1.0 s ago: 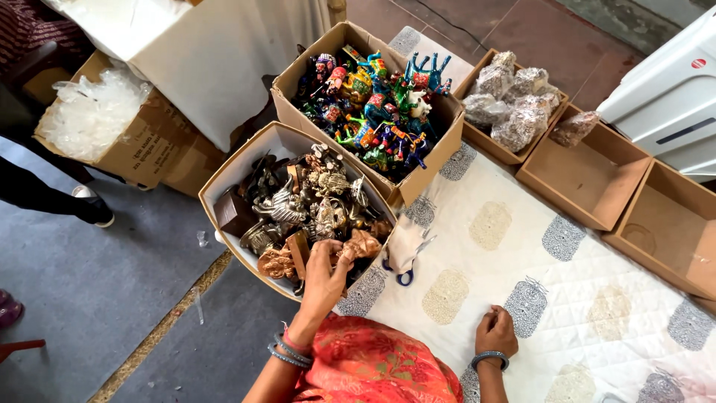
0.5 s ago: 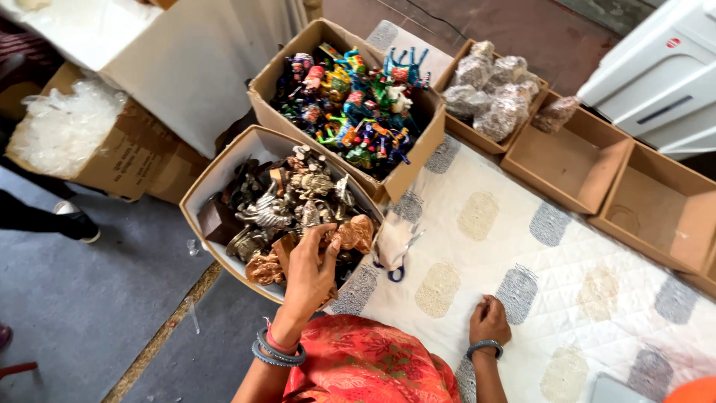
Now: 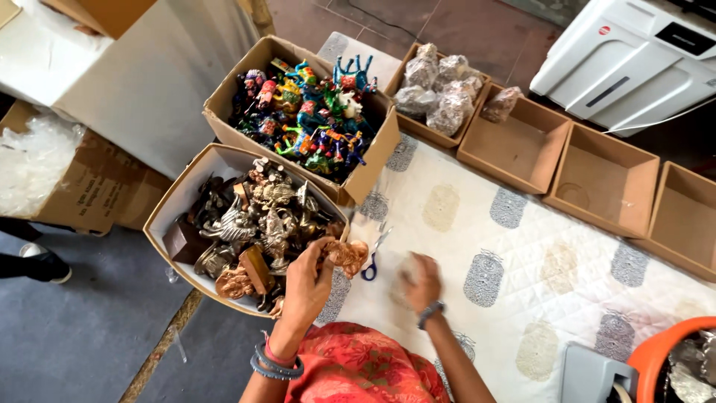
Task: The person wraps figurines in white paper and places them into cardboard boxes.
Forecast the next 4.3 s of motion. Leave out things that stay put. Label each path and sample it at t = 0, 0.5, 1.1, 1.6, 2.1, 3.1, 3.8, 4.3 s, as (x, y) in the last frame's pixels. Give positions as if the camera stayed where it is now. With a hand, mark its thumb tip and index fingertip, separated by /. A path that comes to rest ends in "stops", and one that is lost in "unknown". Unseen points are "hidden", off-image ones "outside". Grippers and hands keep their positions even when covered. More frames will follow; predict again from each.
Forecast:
copper seated Buddha figurine: (347, 256) (360, 291) (440, 269) (437, 263) (426, 273) stops
small white paper tissue: (390, 256) (373, 237) (480, 288) (471, 284) (437, 261) (437, 271) (440, 276) (432, 259)
left hand: (330, 258)/(328, 237) (355, 282)/(354, 266) (447, 251)/(443, 238) (426, 279)/(424, 266) (413, 280)/(414, 275) stops
right hand: (401, 273)/(411, 254) (380, 254)/(379, 240) (471, 313)/(478, 303) (473, 298)/(473, 276) (443, 278)/(435, 258) (442, 297)/(431, 275) (446, 289)/(443, 269) (443, 279)/(437, 258)

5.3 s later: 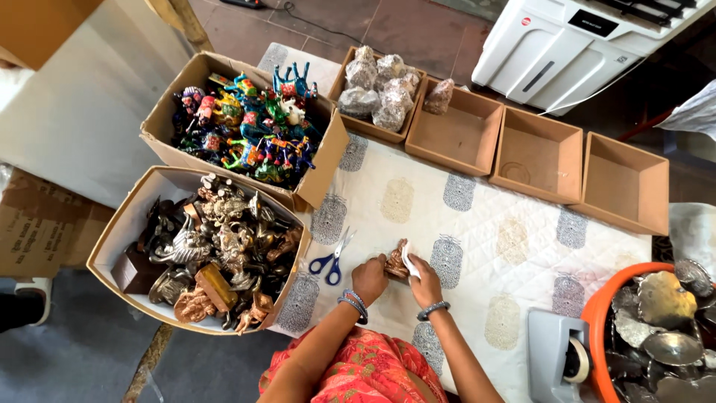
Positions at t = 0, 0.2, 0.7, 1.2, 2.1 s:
copper seated Buddha figurine: (397, 261) (401, 260) (404, 264) (408, 268) (405, 275)
small white paper tissue: (409, 262) (419, 286) (410, 251) (427, 292) (411, 266)
left hand: (381, 272)/(382, 263) (383, 273)/(384, 264) (396, 278)/(398, 269) (391, 271)/(391, 265) (391, 277)/(399, 269)
right hand: (416, 276)/(412, 254) (428, 292)/(417, 274) (412, 275)/(404, 256) (436, 304)/(427, 286) (431, 281)/(413, 263)

